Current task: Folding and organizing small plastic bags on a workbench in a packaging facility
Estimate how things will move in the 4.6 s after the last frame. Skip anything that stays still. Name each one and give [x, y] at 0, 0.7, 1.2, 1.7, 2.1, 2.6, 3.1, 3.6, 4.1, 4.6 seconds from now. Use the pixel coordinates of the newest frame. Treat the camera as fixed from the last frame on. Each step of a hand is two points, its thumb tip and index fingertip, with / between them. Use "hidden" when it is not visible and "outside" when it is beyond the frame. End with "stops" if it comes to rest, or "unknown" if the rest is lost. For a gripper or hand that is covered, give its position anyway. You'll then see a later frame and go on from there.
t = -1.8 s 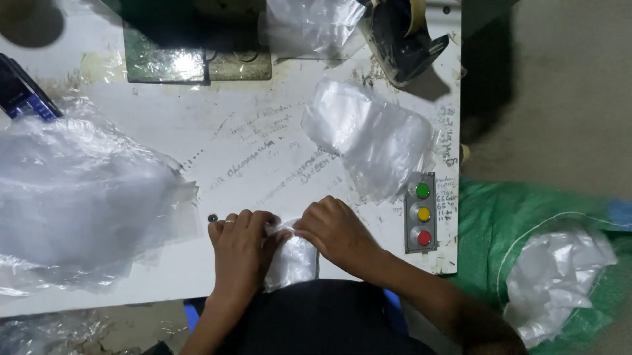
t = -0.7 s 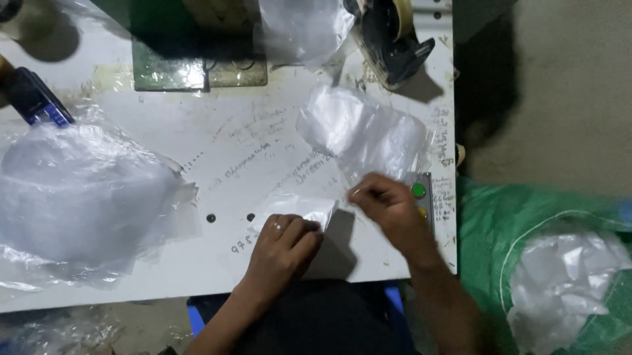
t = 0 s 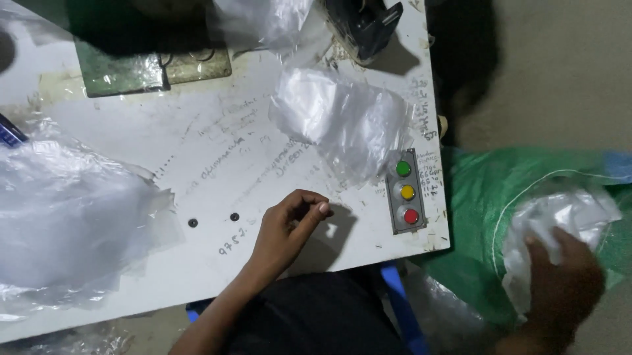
stack of clear plastic bags: [341, 120] [322, 127] [276, 226] [276, 240] [275, 219] [288, 212] [252, 242] [261, 253] [245, 209] [257, 184]
single clear plastic bag: hidden hidden hidden hidden hidden [106, 228] [167, 237] [213, 225] [239, 210] [251, 185]
left hand: [329, 206]/[329, 203] [290, 209]/[263, 185] [245, 233]/[263, 224] [257, 248]/[227, 235] [241, 236]/[239, 232] [91, 259]/[119, 252] [213, 243]/[198, 247] [239, 215]/[232, 228] [307, 243]/[301, 229] [274, 205]/[262, 173]
right hand: [534, 234]/[559, 226] [321, 140]/[333, 109] [335, 254]/[306, 248] [286, 240]/[282, 234] [269, 238]/[271, 212] [273, 224]/[277, 196] [249, 252]/[249, 235] [271, 246]/[251, 236] [299, 256]/[292, 222] [275, 195]/[285, 181]

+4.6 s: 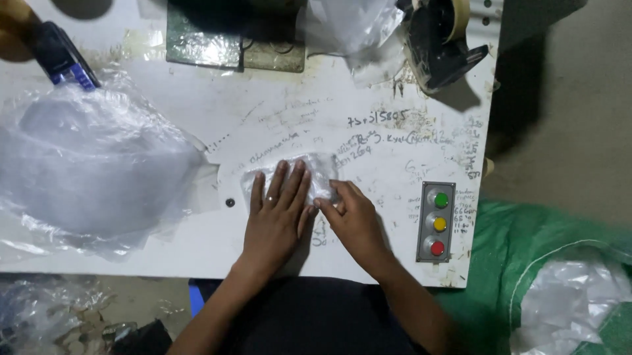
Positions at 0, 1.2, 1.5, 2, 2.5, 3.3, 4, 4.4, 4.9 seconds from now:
stack of clear plastic bags: [296, 180] [310, 251] [317, 257] [314, 192] [339, 171] [393, 176] stops
stack of clear plastic bags: [351, 22] [351, 22] [351, 22] [351, 22] [351, 22] outside [428, 115] [351, 222] [301, 275]
stack of clear plastic bags: hidden hidden hidden hidden hidden outside [269, 159] [279, 153] [279, 153]
single clear plastic bag: [296, 180] [307, 251] [316, 258] [316, 195] [344, 172] hidden hidden hidden hidden
left hand: [314, 205]/[309, 172] [295, 225]/[289, 221] [303, 242]/[294, 234] [319, 217]/[316, 224] [361, 195]/[355, 195] outside [266, 151]/[257, 121] [290, 203]/[229, 155] [285, 266]/[275, 268]
right hand: [318, 197]/[328, 185] [318, 228]/[319, 221] [349, 198]/[345, 182] [480, 71]/[487, 85] [379, 192]/[375, 199] outside [435, 129]/[466, 117] [367, 289]/[374, 253] [315, 294]/[310, 273]

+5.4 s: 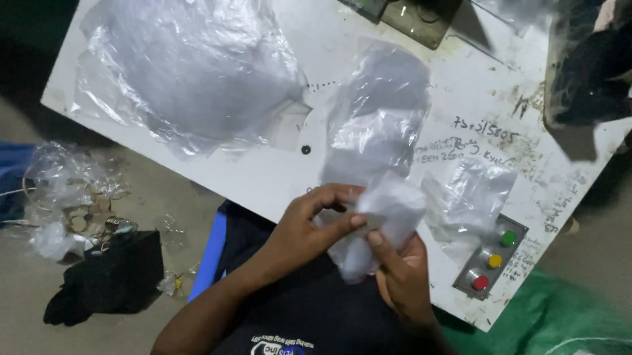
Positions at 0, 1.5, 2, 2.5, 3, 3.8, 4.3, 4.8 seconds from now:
stack of clear plastic bags: [380, 222] [419, 215] [406, 213] [390, 210] [368, 218] [340, 204] [345, 196] [348, 184]
single clear plastic bag: hidden [283, 117] [278, 145] [240, 165] [235, 204] [276, 189] [314, 198] [323, 176]
left hand: [360, 219]/[360, 201] [287, 127]/[277, 130] [260, 130]/[273, 131] [218, 152]/[230, 150] [191, 169]/[189, 167] [248, 171]/[262, 197] [305, 174]/[322, 183] [344, 202]/[336, 200]
right hand: [372, 234]/[376, 203] [408, 225]/[424, 200] [395, 222]/[407, 199] [385, 219]/[402, 201] [363, 228]/[382, 206] [335, 214]/[345, 195] [348, 214]/[355, 192] [344, 194]/[361, 164]

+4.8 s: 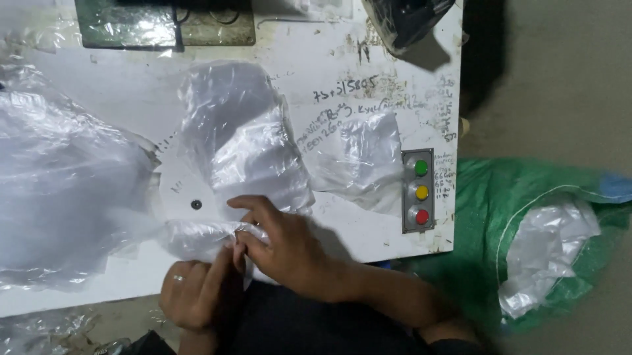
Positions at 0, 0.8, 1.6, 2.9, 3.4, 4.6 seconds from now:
stack of clear plastic bags: [217, 240] [314, 219] hidden [352, 172] stops
stack of clear plastic bags: [247, 138] [247, 138] [283, 187] [275, 291] [278, 218] [319, 195]
single clear plastic bag: [202, 237] [314, 219] hidden hidden hidden hidden
single clear plastic bag: hidden [403, 197] [448, 147] hidden hidden hidden
left hand: [239, 247]/[232, 248] [320, 232]/[314, 220] [269, 234]/[242, 218] [245, 309]/[220, 283] [253, 260]/[178, 242] [115, 225]/[112, 237]
right hand: [239, 237]/[235, 202] [461, 174]/[473, 163] [448, 146]/[445, 136] [287, 289]/[273, 292] [290, 221]/[302, 191] [291, 214]/[313, 170]

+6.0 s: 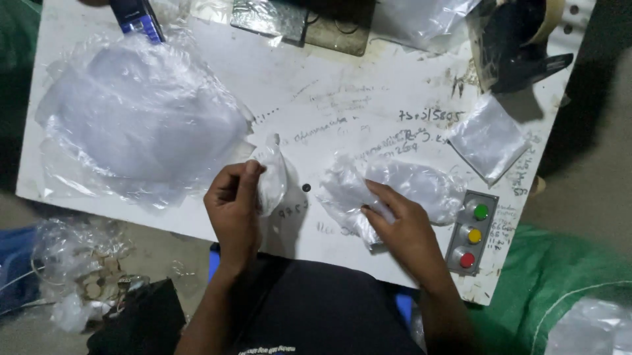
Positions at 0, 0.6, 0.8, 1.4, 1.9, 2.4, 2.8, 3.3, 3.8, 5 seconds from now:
stack of clear plastic bags: [354, 195] [309, 211] [323, 200] [296, 197] [338, 169] [322, 192] [321, 232] [320, 234] [340, 192] [503, 142]
single clear plastic bag: [269, 176] [316, 183] [320, 169] [296, 197] [338, 169] [322, 192] [321, 232] [320, 234] [340, 192] hidden
left hand: [254, 162]/[261, 174] [297, 187]/[303, 190] [318, 187]/[313, 191] [339, 241]/[329, 240] [335, 196]/[340, 166] [317, 180]/[313, 170] [315, 208]/[309, 205] [297, 225]/[290, 221] [343, 215]/[339, 219] [414, 197]/[426, 179]
right hand: [366, 214]/[364, 185] [328, 230]/[313, 203] [329, 228]/[319, 191] [335, 232]/[334, 231] [350, 184]/[361, 168] [319, 234]/[317, 206] [330, 217]/[335, 204] [405, 175]/[403, 164] [561, 77]/[577, 106] [477, 118]/[509, 114]

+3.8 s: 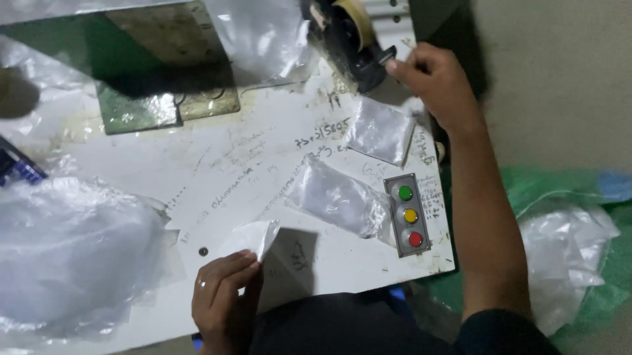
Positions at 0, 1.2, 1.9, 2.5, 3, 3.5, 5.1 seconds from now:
stack of clear plastic bags: [336, 197] [345, 202] [315, 216] [283, 229] [277, 241] [271, 247] [249, 241]
stack of clear plastic bags: [249, 244] [382, 130] hidden hidden hidden hidden hidden
left hand: [262, 261]/[255, 269] [333, 209]/[335, 189] [292, 242]/[279, 232] [293, 253]/[282, 223] [272, 239]/[268, 236] [251, 244]/[255, 237] [254, 266]/[251, 271]
right hand: [391, 65]/[413, 83] [351, 120]/[376, 106] unknown

